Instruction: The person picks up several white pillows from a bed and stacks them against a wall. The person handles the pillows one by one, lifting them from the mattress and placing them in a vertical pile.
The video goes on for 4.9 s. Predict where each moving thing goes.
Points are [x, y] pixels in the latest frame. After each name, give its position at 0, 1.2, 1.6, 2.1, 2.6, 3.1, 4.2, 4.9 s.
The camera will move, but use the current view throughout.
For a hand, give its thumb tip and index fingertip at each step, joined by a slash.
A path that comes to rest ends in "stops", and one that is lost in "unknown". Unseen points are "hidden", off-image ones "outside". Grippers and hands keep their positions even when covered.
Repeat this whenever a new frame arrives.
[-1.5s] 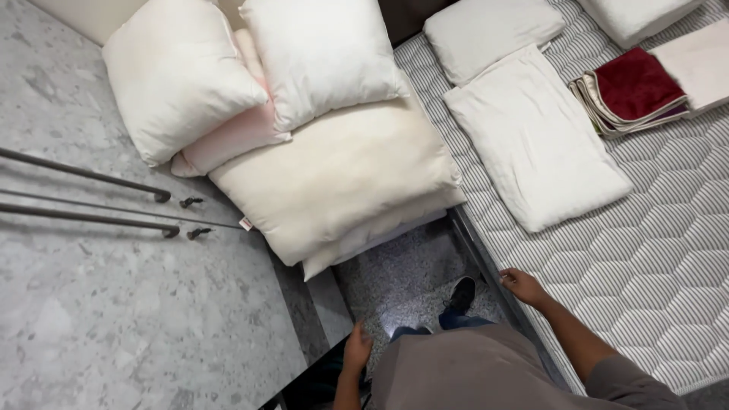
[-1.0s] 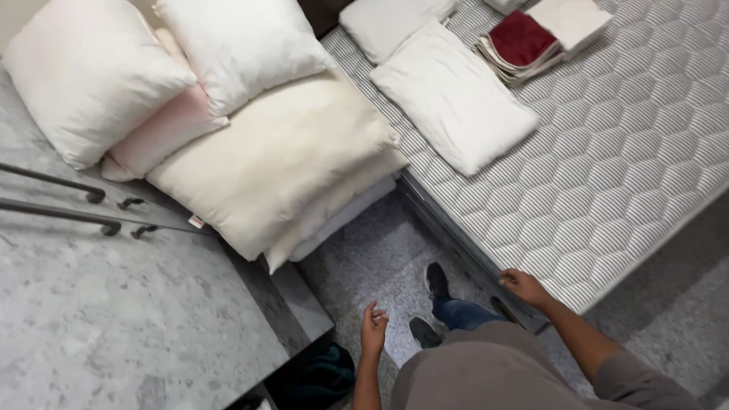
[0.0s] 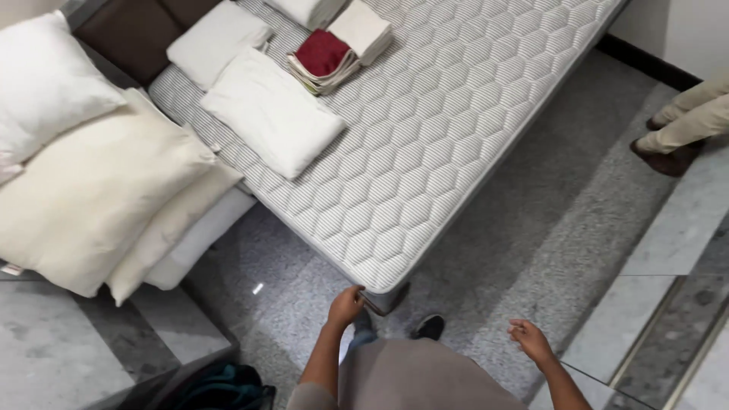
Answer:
white square pillow with pink and cream stripes: hidden outside outside outside outside outside outside [513, 32]
left hand: [360, 298]/[362, 286] [502, 154]/[503, 151] [533, 126]/[531, 119] [517, 67]/[496, 71] [480, 31]/[448, 39] [478, 35]/[444, 55] [478, 24]/[445, 47] [516, 9]/[497, 35]
right hand: [509, 324]/[508, 320] [642, 183]/[635, 187] [644, 70]/[636, 75] [585, 32]/[577, 31] outside outside [558, 9]/[564, 10] outside

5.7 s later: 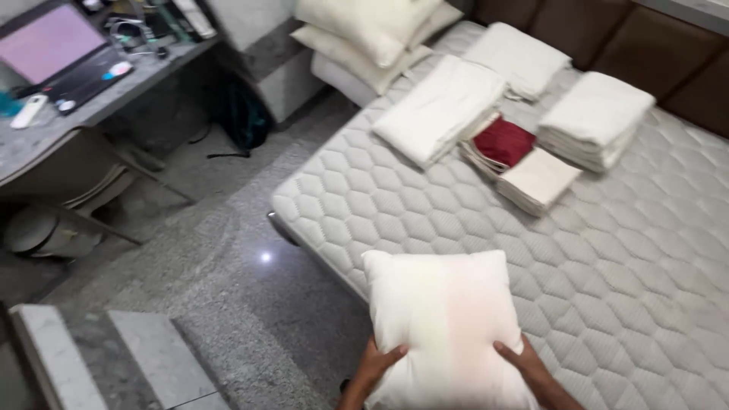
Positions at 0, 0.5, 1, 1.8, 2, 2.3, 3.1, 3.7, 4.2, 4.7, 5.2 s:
white square pillow with pink and cream stripes: [444, 328] [264, 270] [190, 254] [137, 137] [134, 116] [139, 88] [223, 15] outside outside outside outside
left hand: [390, 373]/[378, 342] [215, 330]/[203, 306] [157, 302]/[152, 294] [99, 171]/[107, 168] [96, 147]/[107, 145] [99, 109]/[109, 108] [186, 17]/[197, 16] outside outside outside outside
right hand: [478, 371]/[490, 355] [317, 288]/[338, 268] [227, 239]/[253, 219] [147, 111]/[180, 109] [143, 89]/[180, 90] [153, 69]/[195, 77] [233, 10]/[265, 29] outside/[306, 2] outside outside outside

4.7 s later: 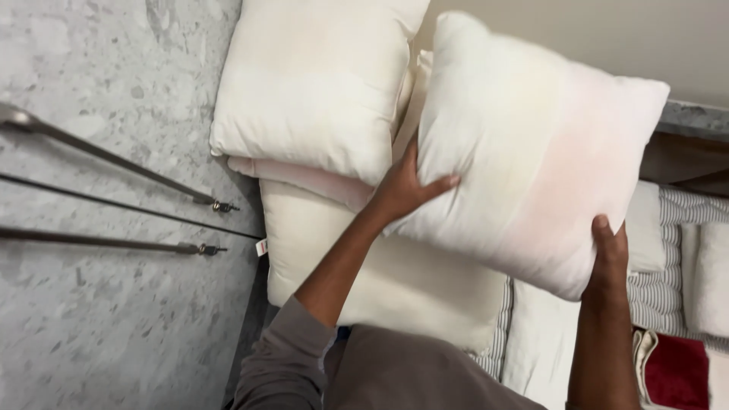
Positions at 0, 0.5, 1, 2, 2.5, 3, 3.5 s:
white square pillow with pink and cream stripes: [530, 154] [521, 116] [514, 132] [528, 148] stops
left hand: [457, 182]/[421, 121] [468, 108]/[435, 75] [456, 125]/[435, 92] [410, 302]/[419, 293] [389, 361]/[399, 349] [375, 369]/[381, 349] [392, 407]/[398, 392]
right hand: [597, 218]/[602, 193] [573, 121]/[590, 110] [595, 143]/[586, 131] [537, 319]/[524, 302] outside outside outside

